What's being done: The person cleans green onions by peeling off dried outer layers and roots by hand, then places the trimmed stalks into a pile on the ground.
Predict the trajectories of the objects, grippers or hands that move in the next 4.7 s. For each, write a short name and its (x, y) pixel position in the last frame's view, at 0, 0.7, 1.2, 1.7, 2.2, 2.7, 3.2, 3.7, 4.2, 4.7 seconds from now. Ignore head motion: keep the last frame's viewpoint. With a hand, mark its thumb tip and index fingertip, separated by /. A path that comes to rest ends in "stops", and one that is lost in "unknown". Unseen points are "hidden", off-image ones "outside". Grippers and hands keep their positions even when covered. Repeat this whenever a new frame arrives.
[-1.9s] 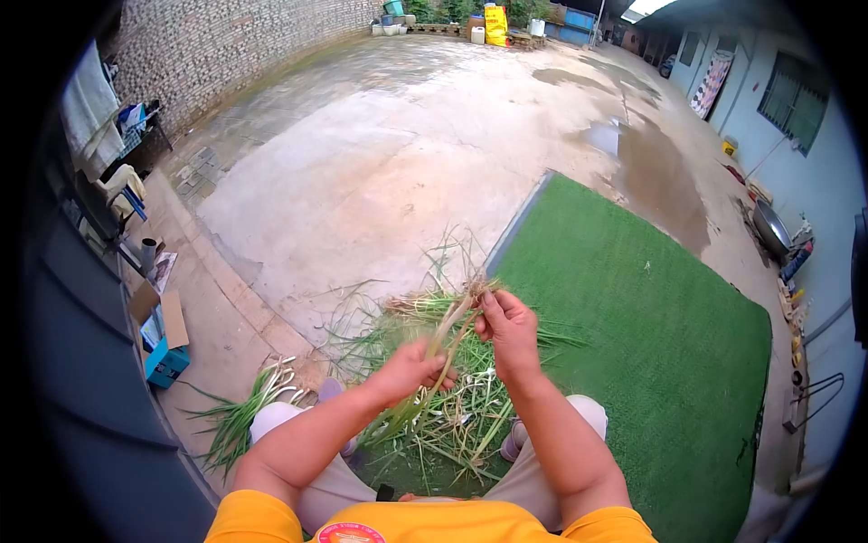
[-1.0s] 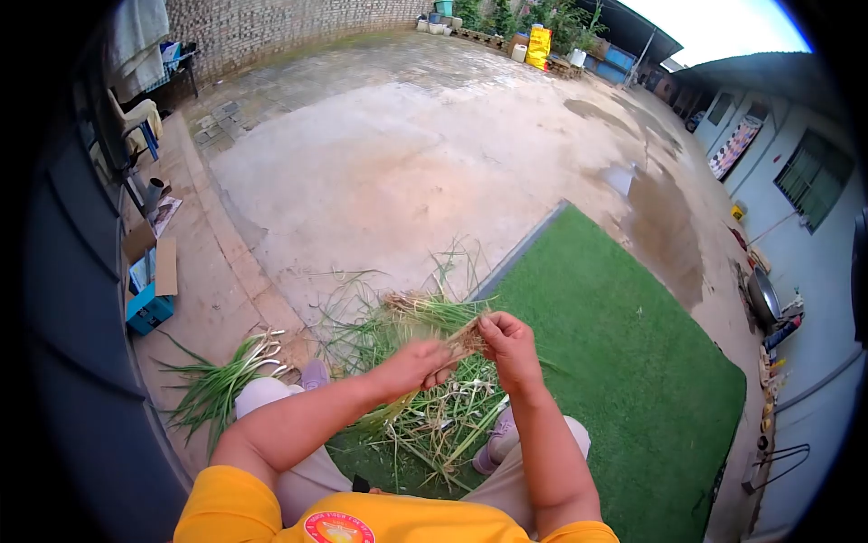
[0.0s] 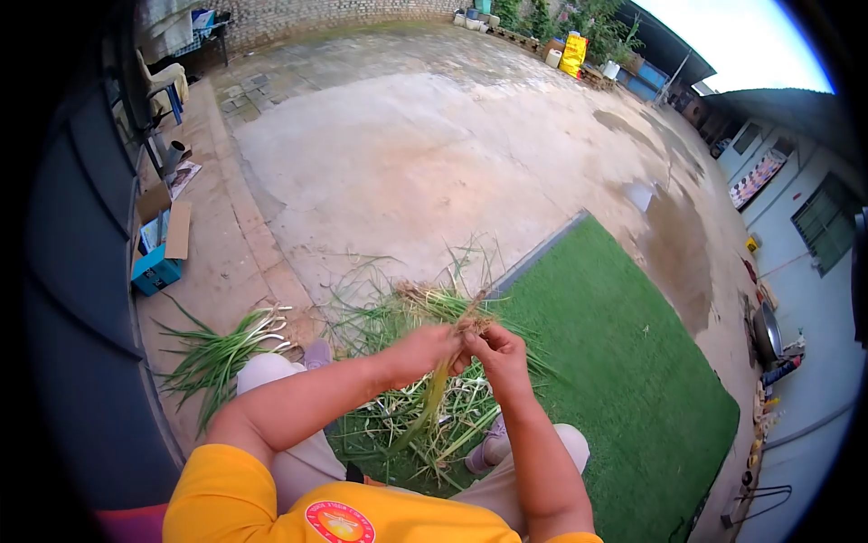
small bunch of green onions: (442, 364) (425, 321) (79, 238) (205, 329) hidden hidden hidden hidden hidden hidden
leafy bunch of green onions with dry roots: hidden (462, 314) (462, 314) (462, 314) (462, 314) (454, 311) (510, 302) (461, 361) (435, 340) (477, 337)
left hand: (462, 337)/(474, 344) (428, 267)/(433, 283) unknown
right hand: (466, 338)/(463, 337) (400, 386)/(399, 366) (472, 405)/(472, 401) (462, 396)/(463, 395) (454, 309)/(455, 306) (446, 307)/(446, 303) (482, 274)/(485, 266) (434, 367)/(432, 354) (423, 367)/(421, 340) (467, 368)/(467, 360)

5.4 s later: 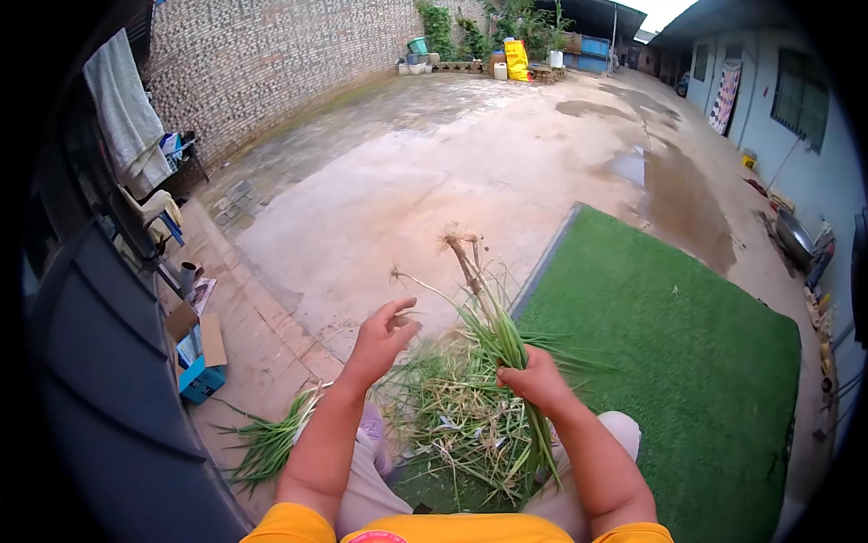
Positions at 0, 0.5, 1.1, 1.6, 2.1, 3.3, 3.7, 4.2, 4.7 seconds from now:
leafy bunch of green onions with dry roots: (509, 348) (482, 349) (480, 360) (460, 359) (495, 349) (484, 357) (451, 359) (426, 347) (456, 352)
left hand: (419, 330)/(410, 304) (422, 296)/(425, 309) (284, 276)/(301, 278) (398, 286)/(392, 300) (382, 338)/(367, 319) (292, 297)/(294, 296) (430, 330)/(444, 331) (434, 323)/(434, 326) (471, 344)/(471, 338)
right hand: (500, 372)/(501, 362) (476, 375)/(476, 364) (475, 387)/(475, 376) (460, 385)/(459, 376) (479, 369)/(483, 359) (469, 385)/(471, 380) (435, 378)/(437, 382) (457, 335)/(458, 332) (472, 322)/(478, 319)

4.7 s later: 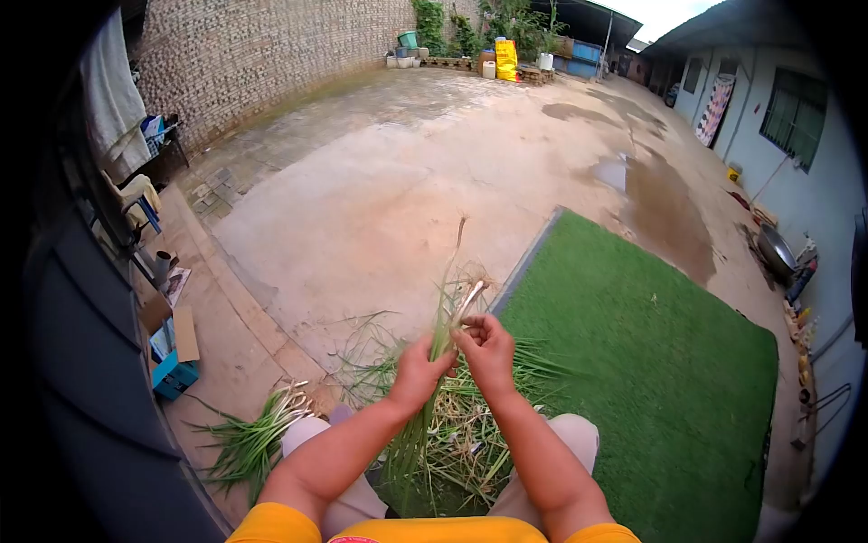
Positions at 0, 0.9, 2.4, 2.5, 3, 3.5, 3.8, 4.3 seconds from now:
leafy bunch of green onions with dry roots: (437, 360) (445, 371) (431, 367) (431, 366) (428, 366) (398, 359) (433, 381) (436, 386)
left hand: (453, 353)/(453, 347) (455, 354)/(466, 348) (446, 347)/(445, 352) (439, 341)/(438, 346) (450, 356)/(449, 358) (420, 346)/(418, 350) (458, 377)/(456, 378) (448, 372)/(453, 377)
right hand: (455, 331)/(461, 327) (475, 331)/(474, 349) (464, 358)/(469, 363) (453, 370)/(459, 370) (529, 323)/(521, 325) (494, 354)/(498, 360) (468, 342)/(466, 343) (532, 311)/(525, 314)

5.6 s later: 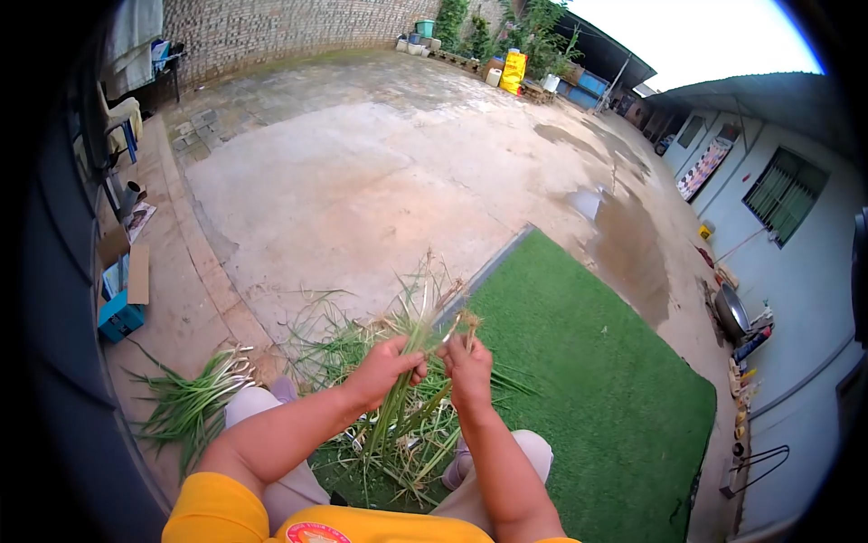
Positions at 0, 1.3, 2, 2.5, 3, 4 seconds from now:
leafy bunch of green onions with dry roots: (411, 360) (388, 347) (400, 362) (392, 361) (395, 361) (361, 343)
left hand: (422, 354)/(427, 355) (402, 351)/(399, 352) (414, 369)/(416, 365) (405, 351)/(403, 360) (414, 352)/(415, 359) (378, 344)/(375, 344)
right hand: (453, 335)/(448, 340) (540, 314)/(528, 322) (431, 363)/(431, 350) (459, 345)/(455, 343) (429, 351)/(424, 355) (460, 370)/(455, 360)

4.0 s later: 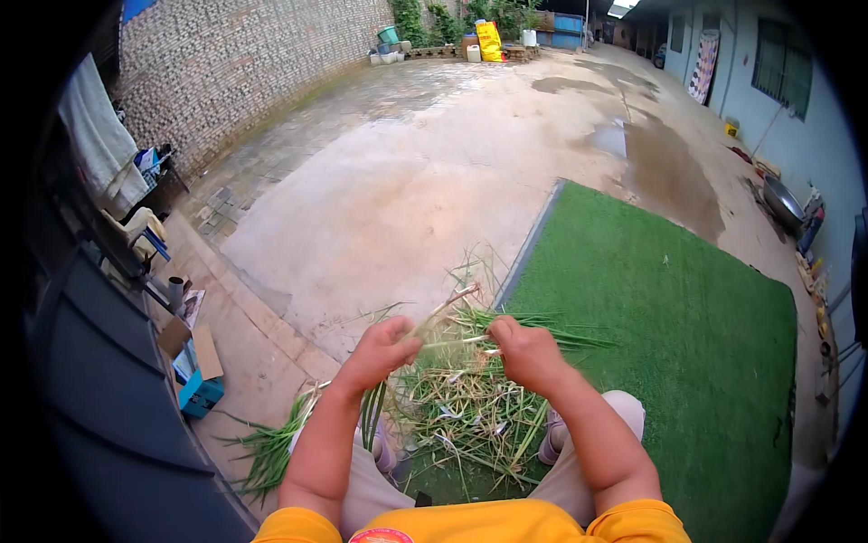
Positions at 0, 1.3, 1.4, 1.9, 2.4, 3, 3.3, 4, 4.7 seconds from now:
leafy bunch of green onions with dry roots: (404, 345) (443, 351) (442, 347) (443, 350) (437, 350) (446, 361) (453, 356) (605, 321) (481, 348)
left hand: (419, 341)/(417, 342) (451, 356)/(452, 354) (450, 350)/(447, 348) (454, 334)/(456, 332) (442, 329)/(442, 330) (456, 340)/(457, 350) (454, 335)/(463, 345) (351, 287)/(350, 291) (487, 358)/(486, 359)
right hand: (508, 344)/(500, 336) (504, 311)/(499, 323) (511, 307)/(506, 311) (492, 304)/(489, 310) (558, 268)/(553, 275) (483, 308)/(473, 318) (530, 284)/(516, 290) (666, 291)/(653, 283) (526, 298)/(508, 300)

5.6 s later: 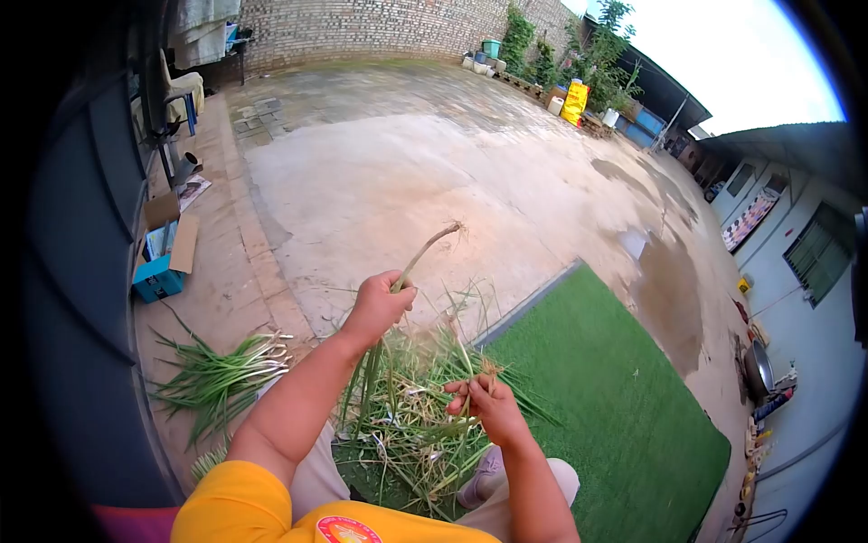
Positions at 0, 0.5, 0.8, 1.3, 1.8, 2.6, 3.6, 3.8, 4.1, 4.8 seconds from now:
leafy bunch of green onions with dry roots: (454, 394) (460, 398) (453, 394) (474, 398) (441, 401) (441, 389) (428, 378) (435, 381) (454, 397) (452, 392)
left hand: (413, 292)/(413, 296) (417, 300)/(412, 292) (458, 340)/(453, 342) (439, 303)/(437, 307) (440, 311)/(450, 322) (402, 280)/(419, 290) (399, 283)/(412, 292) (419, 293)/(439, 306) (456, 330)/(481, 345) (452, 353)/(451, 356)
right hand: (472, 381)/(454, 390) (475, 386)/(465, 396) (459, 390)/(448, 392) (482, 382)/(471, 389) (455, 371)/(453, 372) (492, 367)/(483, 371) (506, 368)/(506, 366) (503, 370)/(505, 368) (456, 376)/(456, 370) (463, 367)/(462, 368)

